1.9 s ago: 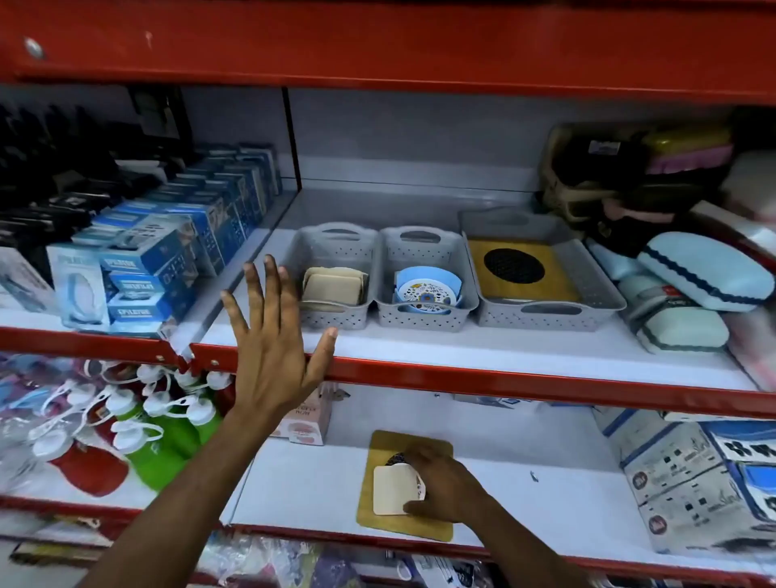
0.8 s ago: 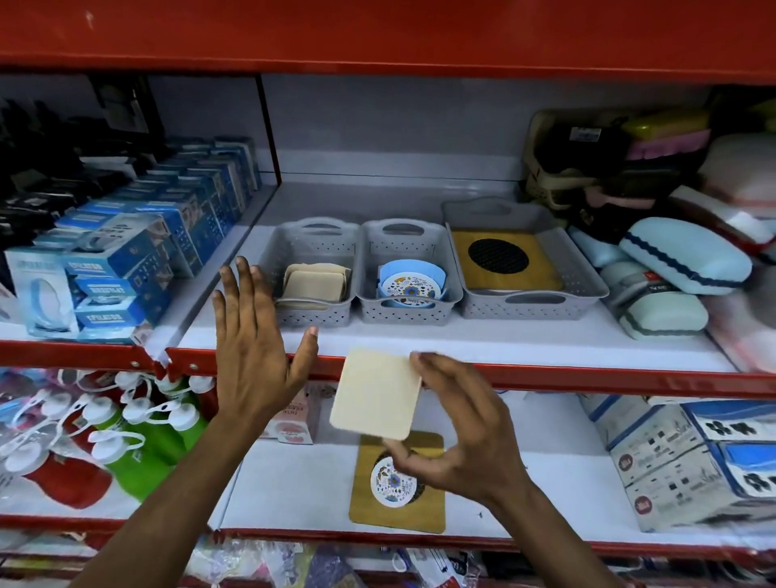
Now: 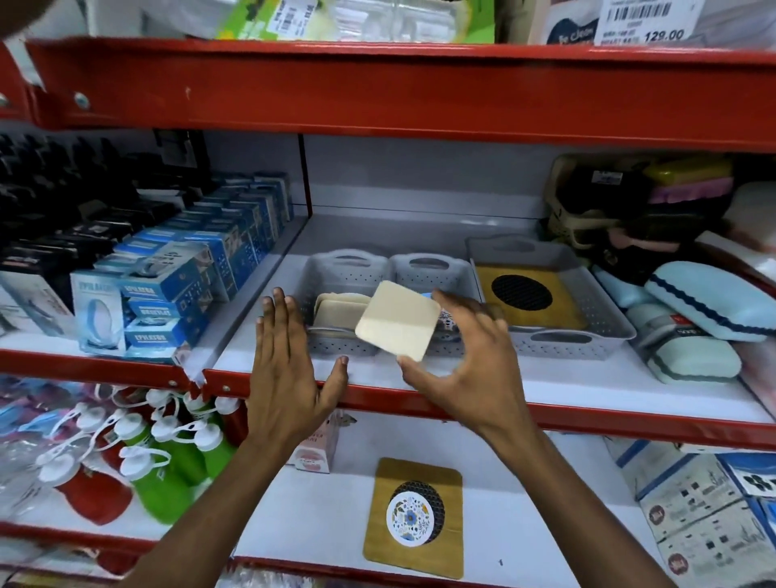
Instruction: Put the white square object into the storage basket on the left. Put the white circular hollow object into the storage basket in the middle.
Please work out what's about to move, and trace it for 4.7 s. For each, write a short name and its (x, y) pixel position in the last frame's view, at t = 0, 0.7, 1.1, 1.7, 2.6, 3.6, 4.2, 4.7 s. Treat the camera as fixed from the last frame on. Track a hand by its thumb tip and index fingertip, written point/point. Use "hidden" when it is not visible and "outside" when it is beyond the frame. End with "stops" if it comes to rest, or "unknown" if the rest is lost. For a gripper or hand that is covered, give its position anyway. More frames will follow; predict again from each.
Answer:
white square drain cover: (398, 320) (338, 311) stops
white round patterned strainer: (410, 518) (410, 518) (410, 518) (410, 518) (411, 492) (437, 355) (445, 295) (433, 307)
right hand: (402, 359)/(435, 291) (345, 329)/(349, 293) (361, 316)/(373, 266) (432, 496)/(416, 466) (401, 530)/(420, 473) (410, 390)/(459, 325) (421, 319)/(460, 296) (412, 320)/(455, 315)

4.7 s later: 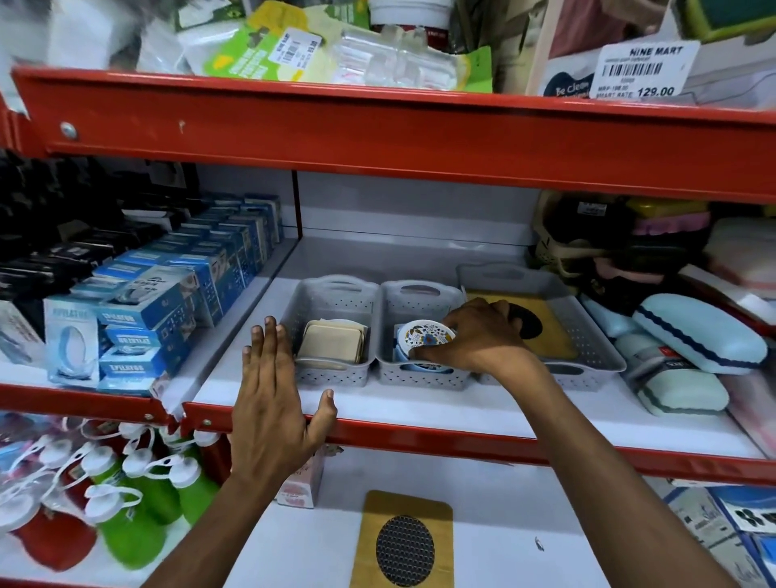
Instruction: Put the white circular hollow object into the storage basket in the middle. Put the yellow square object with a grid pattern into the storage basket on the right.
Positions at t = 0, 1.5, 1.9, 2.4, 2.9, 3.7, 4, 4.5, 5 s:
yellow square with black grid: (405, 549) (405, 549) (406, 554) (402, 545) (436, 430) (487, 376) (535, 314) (530, 309) (525, 323)
left hand: (325, 392)/(280, 329) (375, 540)/(373, 494) (369, 567)/(360, 545) (341, 562)/(351, 541) (354, 454)/(347, 416) (416, 405)/(406, 366) (482, 341)/(481, 306) (503, 327)/(514, 312) (515, 353)/(522, 341)
right hand: (405, 351)/(447, 345) (461, 559)/(453, 516) (450, 578)/outside (458, 582)/(455, 566) (514, 470)/(519, 441) (567, 402)/(574, 380) (611, 333)/(603, 318) (593, 315)/(571, 313) (568, 352)/(556, 345)

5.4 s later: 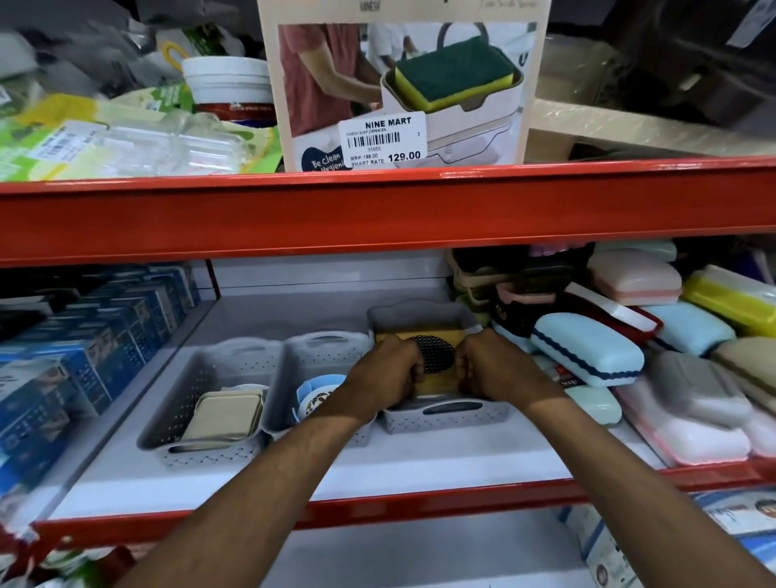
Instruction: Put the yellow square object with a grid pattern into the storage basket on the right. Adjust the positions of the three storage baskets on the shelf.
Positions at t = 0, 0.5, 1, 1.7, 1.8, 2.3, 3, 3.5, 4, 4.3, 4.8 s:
white square drain cover: (222, 417) (222, 417) (222, 417) (222, 417) (222, 417) (222, 417) (197, 444) (196, 451) stops
white round patterned strainer: (329, 404) (329, 404) (329, 404) hidden hidden hidden (313, 438) (318, 455) stops
yellow square with black grid: (432, 355) (426, 356) (426, 356) (426, 356) (426, 356) (426, 356) (426, 356) (426, 356) (426, 356) (428, 391) (413, 408)
small grey storage basket: (218, 401) (218, 401) (218, 401) (225, 393) (220, 394) (221, 400) (207, 427) stops
small grey storage basket: (323, 383) (325, 392) (319, 392) (307, 381) (307, 381) (303, 391) (313, 419) (317, 428) stops
large grey storage basket: (436, 367) (436, 367) (436, 367) (436, 367) (436, 367) (436, 367) (436, 367) (436, 367) (437, 374) (446, 402) (445, 404)
left hand: (407, 385)/(421, 382) (305, 393)/(327, 387) (298, 425)/(294, 440) (180, 429)/(194, 444) (181, 433)/(193, 447) (193, 458)/(213, 430) (182, 489)/(216, 460) (169, 506)/(210, 473) (174, 508)/(212, 479) (186, 504)/(221, 473) (189, 502)/(220, 471)
right hand: (467, 384)/(463, 381) (363, 400)/(361, 387) (342, 410)/(369, 429) (222, 435)/(243, 444) (221, 432)/(239, 445) (259, 436)/(270, 419) (307, 491)/(289, 460) (330, 448)/(317, 419) (435, 444)/(402, 430) (445, 475)/(407, 463) (417, 504)/(404, 470)

